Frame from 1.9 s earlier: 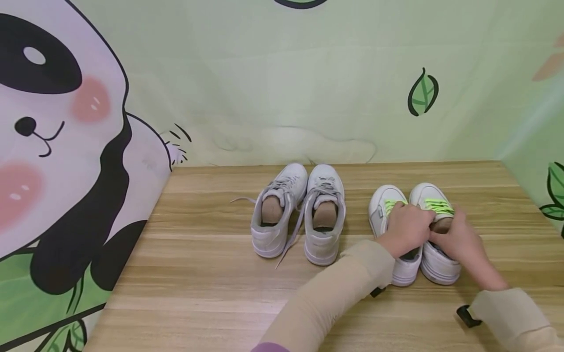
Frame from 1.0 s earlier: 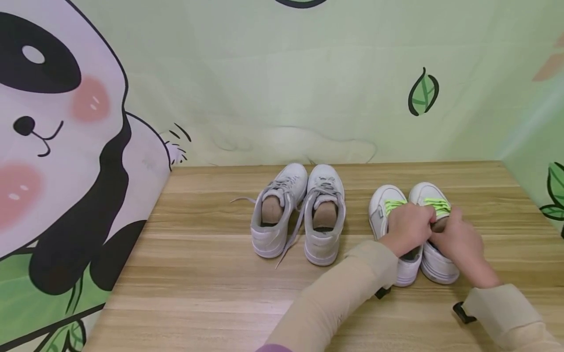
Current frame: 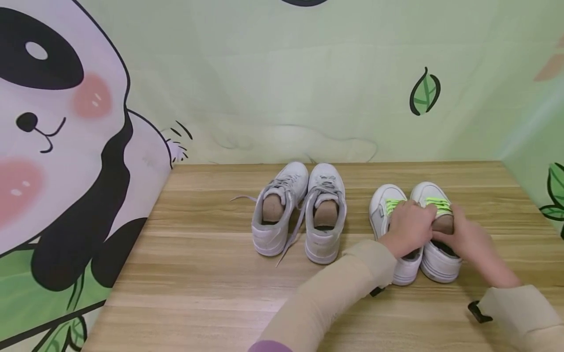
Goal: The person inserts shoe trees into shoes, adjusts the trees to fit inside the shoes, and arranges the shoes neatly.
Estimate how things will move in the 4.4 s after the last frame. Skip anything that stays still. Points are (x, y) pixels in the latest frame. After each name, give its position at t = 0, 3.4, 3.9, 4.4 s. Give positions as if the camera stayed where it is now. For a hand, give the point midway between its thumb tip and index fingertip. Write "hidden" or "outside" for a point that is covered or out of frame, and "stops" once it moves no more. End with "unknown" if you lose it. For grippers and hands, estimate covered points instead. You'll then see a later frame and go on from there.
left hand: (414, 222) (439, 223) stops

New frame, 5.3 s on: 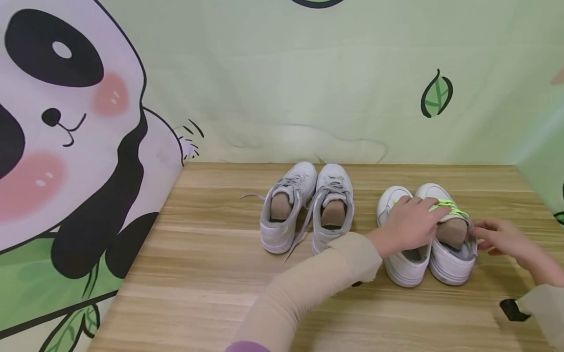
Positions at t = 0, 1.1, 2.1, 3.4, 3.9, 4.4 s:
left hand: (427, 214) (381, 182) (314, 154) (260, 175) (261, 181) (266, 180)
right hand: (452, 224) (447, 206) (419, 197) (420, 205) stops

